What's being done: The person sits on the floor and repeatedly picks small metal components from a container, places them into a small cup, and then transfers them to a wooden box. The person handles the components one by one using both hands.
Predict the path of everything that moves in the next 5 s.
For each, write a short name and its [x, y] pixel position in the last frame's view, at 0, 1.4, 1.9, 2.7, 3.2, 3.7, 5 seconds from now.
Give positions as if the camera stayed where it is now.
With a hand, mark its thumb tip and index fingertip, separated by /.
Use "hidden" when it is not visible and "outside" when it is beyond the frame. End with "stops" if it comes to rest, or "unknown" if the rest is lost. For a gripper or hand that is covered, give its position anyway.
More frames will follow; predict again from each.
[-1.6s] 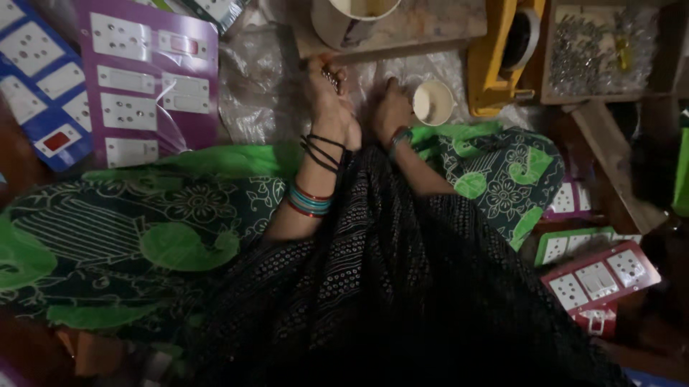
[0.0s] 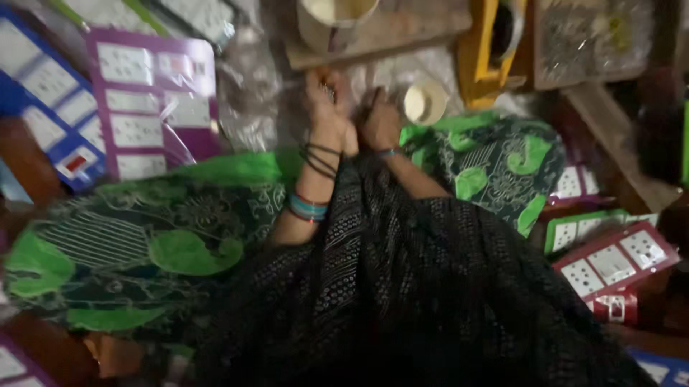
large paper cup: [334, 18] [334, 18] [334, 18] outside [308, 66] [298, 96] [298, 96]
handful of small metal screws: [327, 90] [331, 86] [326, 92] [332, 80] [357, 96] [381, 112] hidden
left hand: [322, 56]/[328, 58] [311, 42]/[320, 56] [315, 48]/[323, 63] [315, 53]/[323, 52] [376, 88]/[393, 89] [383, 79]/[398, 87] [434, 62]/[444, 84]
right hand: [360, 88]/[381, 65] [373, 67]/[386, 65] [372, 81]/[377, 78] outside [338, 103]/[339, 86] [396, 78]/[403, 43] [427, 105]/[426, 90]

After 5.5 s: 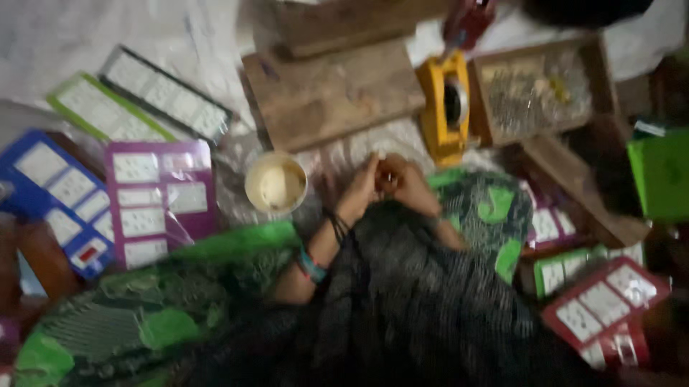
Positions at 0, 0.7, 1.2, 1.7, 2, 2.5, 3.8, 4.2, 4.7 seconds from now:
handful of small metal screws: [382, 177] [376, 167] [384, 171] [379, 169] [377, 168] [373, 166] hidden hidden hidden
left hand: [375, 151]/[395, 161] [394, 166]/[394, 164] [398, 171]/[392, 169] [380, 155]/[380, 160] [378, 157]/[376, 160] [382, 157]/[380, 159] [373, 149]/[384, 156] [386, 159]/[388, 159] [386, 162]/[384, 163]
right hand: [380, 178]/[375, 169] [394, 155]/[397, 153] [392, 151]/[393, 153] [378, 158]/[378, 148] [387, 164]/[379, 154] [394, 160]/[387, 150] [373, 178]/[371, 170] [384, 156]/[383, 157] [383, 162]/[386, 160]

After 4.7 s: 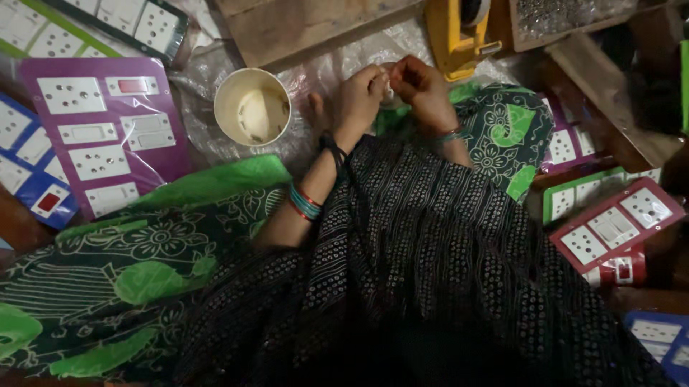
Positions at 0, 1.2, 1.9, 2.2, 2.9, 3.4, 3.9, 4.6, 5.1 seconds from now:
left hand: [386, 74]/[384, 76] [386, 70]/[380, 75] [377, 69]/[375, 72] [369, 70]/[371, 82] [364, 59]/[375, 62] [356, 61]/[370, 63] [361, 60]/[373, 80] [379, 87]/[377, 77] [386, 75]/[384, 76]
right hand: [384, 73]/[387, 70] [394, 74]/[389, 60] [382, 66]/[381, 58] [378, 66]/[376, 63] [366, 91]/[363, 85] [368, 103]/[361, 91] [368, 97]/[366, 86] [382, 68]/[383, 55] [390, 81]/[385, 54]

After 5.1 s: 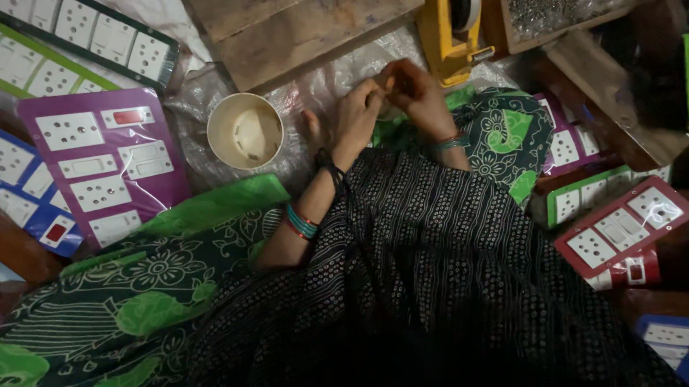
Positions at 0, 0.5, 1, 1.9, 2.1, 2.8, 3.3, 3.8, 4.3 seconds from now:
left hand: [381, 89]/[379, 90] [363, 89]/[363, 89] [363, 90]/[365, 89] [331, 80]/[358, 71] [354, 76]/[360, 71] [385, 87]/[387, 91] [385, 83]/[389, 96] [384, 85]/[386, 95] [386, 84]/[381, 86]
right hand: [385, 97]/[377, 71] [376, 92]/[369, 75] [370, 97]/[367, 79] [363, 104]/[359, 93] [361, 110]/[356, 97] [376, 88]/[380, 83] [379, 90]/[376, 85] [386, 90]/[387, 89] [391, 96]/[387, 78]

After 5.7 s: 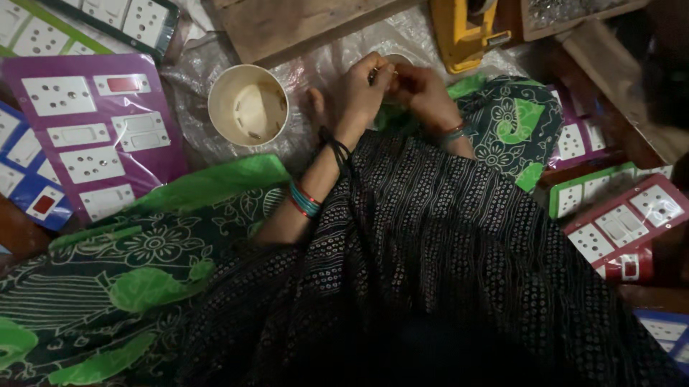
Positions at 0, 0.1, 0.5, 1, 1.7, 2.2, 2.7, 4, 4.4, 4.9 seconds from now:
left hand: [391, 65]/[386, 72] [391, 64]/[385, 72] [392, 65]/[388, 73] [392, 62]/[386, 70] [374, 51]/[382, 64] [365, 52]/[376, 56] [367, 56]/[379, 73] [390, 76]/[391, 71] [392, 72]/[388, 72] [382, 68]/[379, 67]
right hand: [391, 90]/[391, 74] [398, 73]/[402, 62] [399, 88]/[394, 61] [402, 76]/[403, 59] [400, 63]/[398, 54] [369, 99]/[367, 92] [367, 101]/[361, 84] [393, 64]/[400, 45] [395, 81]/[389, 64] [391, 57]/[388, 45]

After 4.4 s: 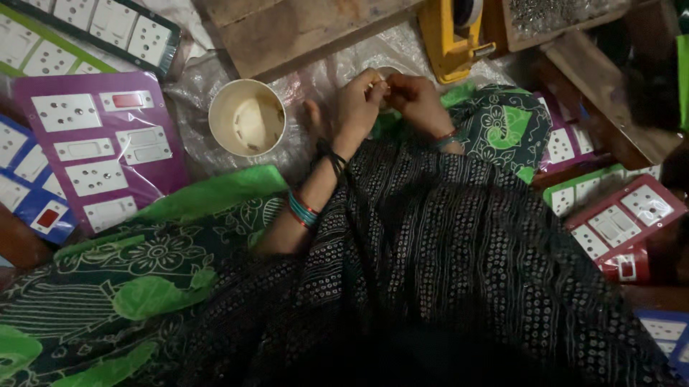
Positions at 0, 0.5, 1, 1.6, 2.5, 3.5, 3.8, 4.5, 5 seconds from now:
left hand: [384, 82]/[381, 81] [375, 77]/[372, 77] [384, 80]/[379, 81] [385, 77]/[379, 78] [373, 70]/[373, 53] [386, 83]/[382, 79] [379, 80]/[375, 78] [372, 73]/[374, 83] [379, 76]/[375, 84]
right hand: [388, 89]/[381, 73] [383, 67]/[379, 56] [393, 85]/[386, 68] [393, 85]/[390, 71] [378, 84]/[378, 85] [380, 63]/[378, 77] [376, 67]/[377, 79] [368, 81]/[371, 79] [378, 84]/[379, 71]

